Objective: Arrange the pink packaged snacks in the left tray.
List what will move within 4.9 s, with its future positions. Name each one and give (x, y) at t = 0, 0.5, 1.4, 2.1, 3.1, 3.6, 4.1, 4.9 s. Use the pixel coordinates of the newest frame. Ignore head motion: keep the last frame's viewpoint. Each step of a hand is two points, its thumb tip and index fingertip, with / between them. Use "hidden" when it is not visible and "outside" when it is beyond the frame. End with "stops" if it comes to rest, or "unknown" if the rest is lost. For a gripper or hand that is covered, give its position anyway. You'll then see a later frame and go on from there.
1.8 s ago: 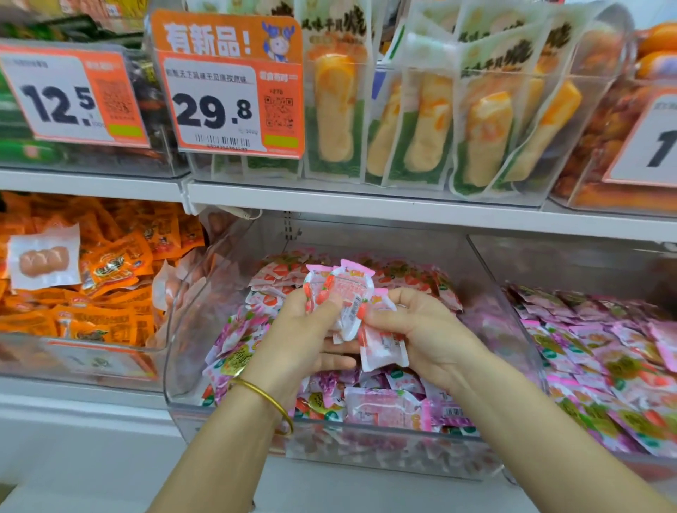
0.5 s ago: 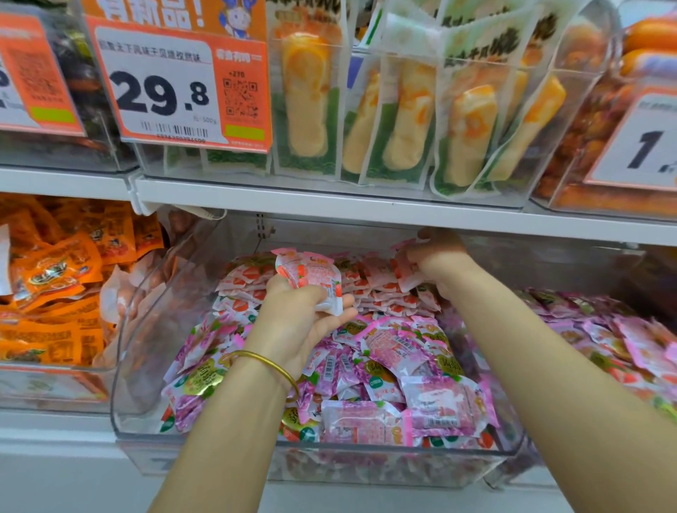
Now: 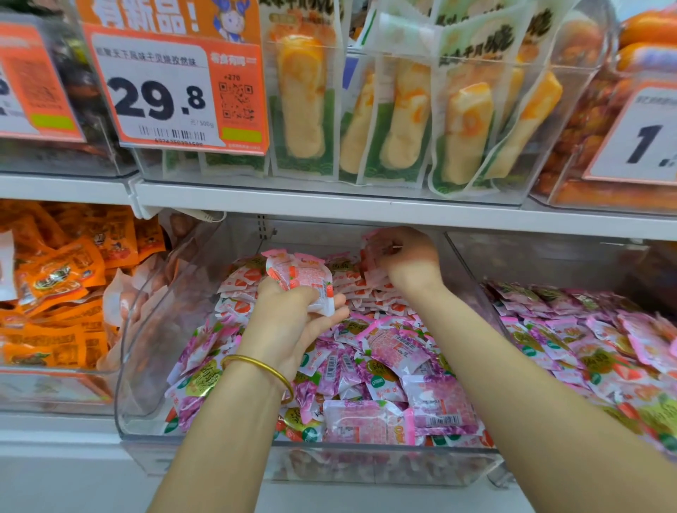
bunch of pink strawberry jelly packets: (300, 275) (299, 277) (306, 278) (309, 278) (355, 256) hidden hidden hidden
pink grape jelly packet: (394, 347) (394, 347) (394, 347) (394, 347) (394, 347) hidden hidden (374, 297)
left hand: (320, 290)/(299, 269) (318, 291)/(296, 269) (325, 291)/(304, 263) (326, 295)/(302, 274) (265, 267)/(265, 247) (264, 280)/(299, 251) (278, 290)/(303, 267) (323, 300)/(335, 278)
right hand: (383, 247)/(370, 245) (384, 257)/(374, 233) (383, 273)/(372, 257) (392, 265)/(406, 264) (362, 257)/(364, 254) (336, 262)/(327, 253) (341, 349)/(338, 317) (388, 299)/(378, 288)

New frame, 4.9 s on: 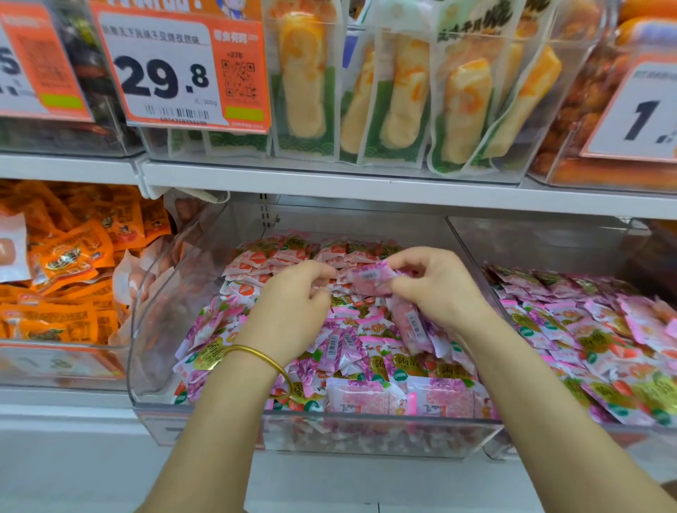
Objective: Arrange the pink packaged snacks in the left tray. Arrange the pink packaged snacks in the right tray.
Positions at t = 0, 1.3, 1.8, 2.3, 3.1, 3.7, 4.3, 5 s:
pink grape jelly packet: (374, 278) (600, 272) (559, 310) (543, 315) (539, 317) hidden hidden hidden
bunch of pink grape jelly packets: (413, 326) (471, 277) (477, 270) (465, 268) (505, 270) (577, 348) (532, 381) (533, 384)
left hand: (325, 280)/(336, 260) (475, 258)/(481, 256) (492, 247)/(496, 250) (486, 259)/(489, 262) (506, 258)/(523, 259) (531, 275)/(540, 250) (511, 276)/(532, 256) (500, 269)/(533, 252)
right hand: (388, 280)/(378, 269) (613, 289)/(621, 285) (540, 300)/(522, 288) (530, 303)/(539, 273) (544, 286)/(531, 287) (549, 330)/(565, 332) (539, 365)/(526, 347) (550, 334)/(542, 346)

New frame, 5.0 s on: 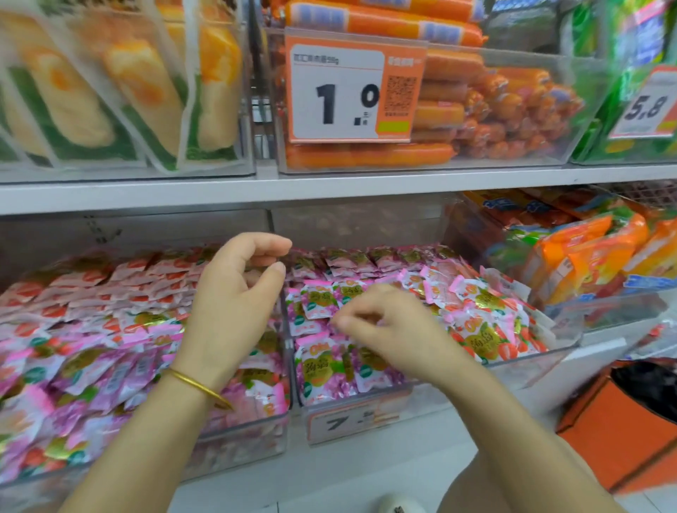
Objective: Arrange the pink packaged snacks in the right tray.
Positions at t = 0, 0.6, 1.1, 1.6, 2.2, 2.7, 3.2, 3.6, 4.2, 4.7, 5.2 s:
pink grape jelly packet: hidden (185, 357) (145, 357) (104, 316) (154, 305) (176, 297) (413, 249) (385, 248) hidden hidden hidden
pink grape jelly packet: (257, 405) (257, 405) (257, 405) (167, 380) (193, 326) (238, 304) (443, 259) (407, 251) hidden hidden hidden
left hand: (273, 262)/(288, 242) (171, 341)/(180, 340) (148, 319)/(171, 319) (100, 319)/(104, 285) (169, 325)/(165, 280) (202, 323)/(173, 240) (330, 276)/(328, 255) (334, 279)/(340, 262) (326, 273)/(339, 257) (203, 284)/(207, 266) (123, 299)/(138, 277)
right hand: (337, 316)/(333, 328) (194, 394)/(215, 372) (168, 348)/(147, 337) (151, 361)/(156, 365) (177, 284)/(178, 287) (200, 272)/(215, 258) (420, 231)/(428, 242) (390, 230)/(407, 226) (387, 249)/(389, 255) (265, 285)/(253, 275) (236, 387)/(226, 329)

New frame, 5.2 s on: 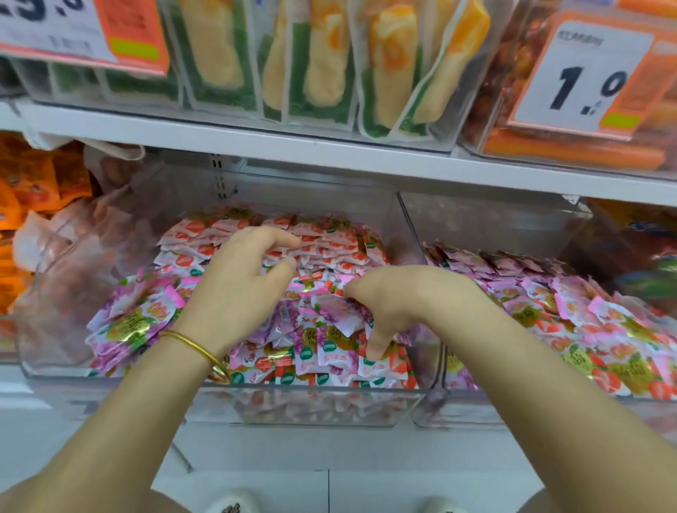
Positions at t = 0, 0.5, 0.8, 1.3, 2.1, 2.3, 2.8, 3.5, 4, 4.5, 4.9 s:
pair of pink grape jelly packets: hidden (323, 310) (326, 298) (342, 280) (434, 254) (556, 267) (534, 252) (510, 262) hidden hidden hidden
left hand: (294, 250)/(303, 233) (287, 247)/(297, 232) (294, 250)/(302, 234) (331, 267)/(322, 268) (393, 241)/(403, 231) (467, 249)/(453, 226) (472, 262)/(468, 230) (459, 258)/(470, 230) (373, 237)/(386, 218) (292, 255)/(308, 246) (292, 246)/(309, 238)
right hand: (365, 354)/(351, 298) (326, 336)/(321, 299) (341, 294)/(335, 285) (352, 264)/(335, 249) (444, 248)/(451, 233) (559, 259)/(549, 256) (532, 232)/(543, 237) (520, 258)/(519, 263) (471, 263)/(441, 245) (320, 344)/(318, 301) (310, 331)/(307, 298)

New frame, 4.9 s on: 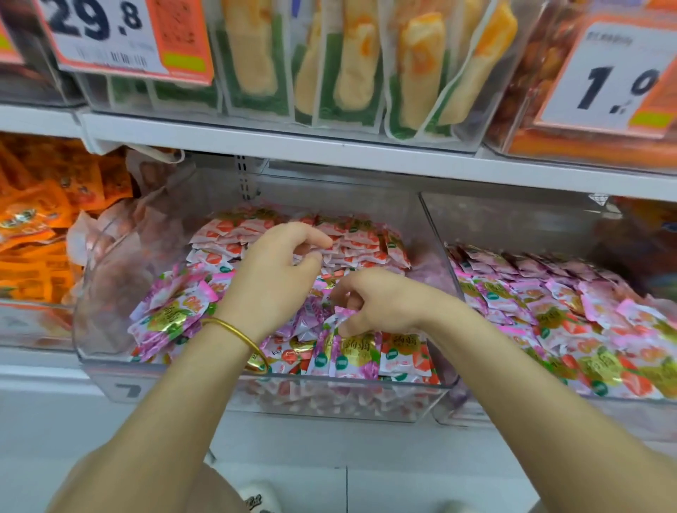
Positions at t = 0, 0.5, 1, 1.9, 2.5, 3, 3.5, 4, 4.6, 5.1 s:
small stack of pink grape jelly packets: (349, 347) (405, 264) (480, 278) hidden hidden hidden hidden hidden hidden hidden
pink grape jelly packet pair: hidden hidden hidden (363, 310) (352, 322) (344, 330) (314, 325) (366, 268) (442, 281) (499, 275)
left hand: (318, 245)/(334, 237) (396, 244)/(388, 225) (457, 233)/(463, 237) (364, 219)/(378, 210) (289, 233)/(302, 226) (278, 233)/(292, 223) (289, 235)/(302, 224) (353, 246)/(368, 258) (440, 278)/(433, 252) (490, 266)/(513, 258)
right hand: (333, 327)/(330, 296) (417, 239)/(424, 236) (527, 283)/(500, 261) (537, 254)/(500, 223) (331, 320)/(331, 280) (325, 316)/(318, 303) (307, 306)/(316, 292) (372, 244)/(392, 235) (471, 277)/(480, 244) (500, 273)/(493, 231)

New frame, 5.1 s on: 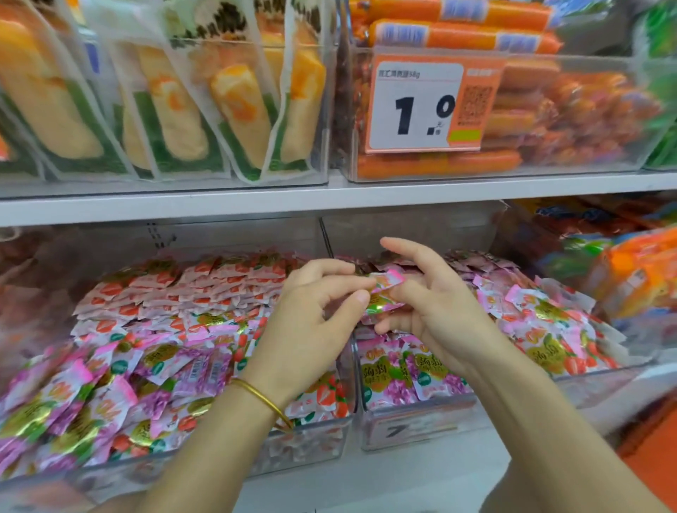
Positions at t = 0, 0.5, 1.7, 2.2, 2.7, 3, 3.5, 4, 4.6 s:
pink grape jelly packet pair: (379, 294) (373, 285) (358, 265) hidden hidden hidden hidden hidden hidden
pink grape jelly packet: hidden hidden hidden hidden (208, 382) (196, 377) (240, 314) (290, 301) (298, 301)
pink grape jelly packet: hidden hidden hidden hidden hidden hidden (227, 315) (260, 273) (275, 262)
left hand: (366, 288)/(385, 276) (350, 262)/(351, 240) (302, 261)/(309, 241) (237, 265)/(248, 245) (113, 296)/(127, 274) (117, 293)/(132, 269) (257, 333)/(243, 283) (253, 282)/(280, 277) (281, 270)/(303, 269)
right hand: (387, 289)/(372, 250) (400, 293)/(375, 253) (375, 259)/(368, 261) (378, 251)/(347, 230) (179, 359)/(213, 333) (185, 349)/(197, 349) (246, 286)/(246, 280) (292, 289)/(298, 251) (309, 311)/(291, 296)

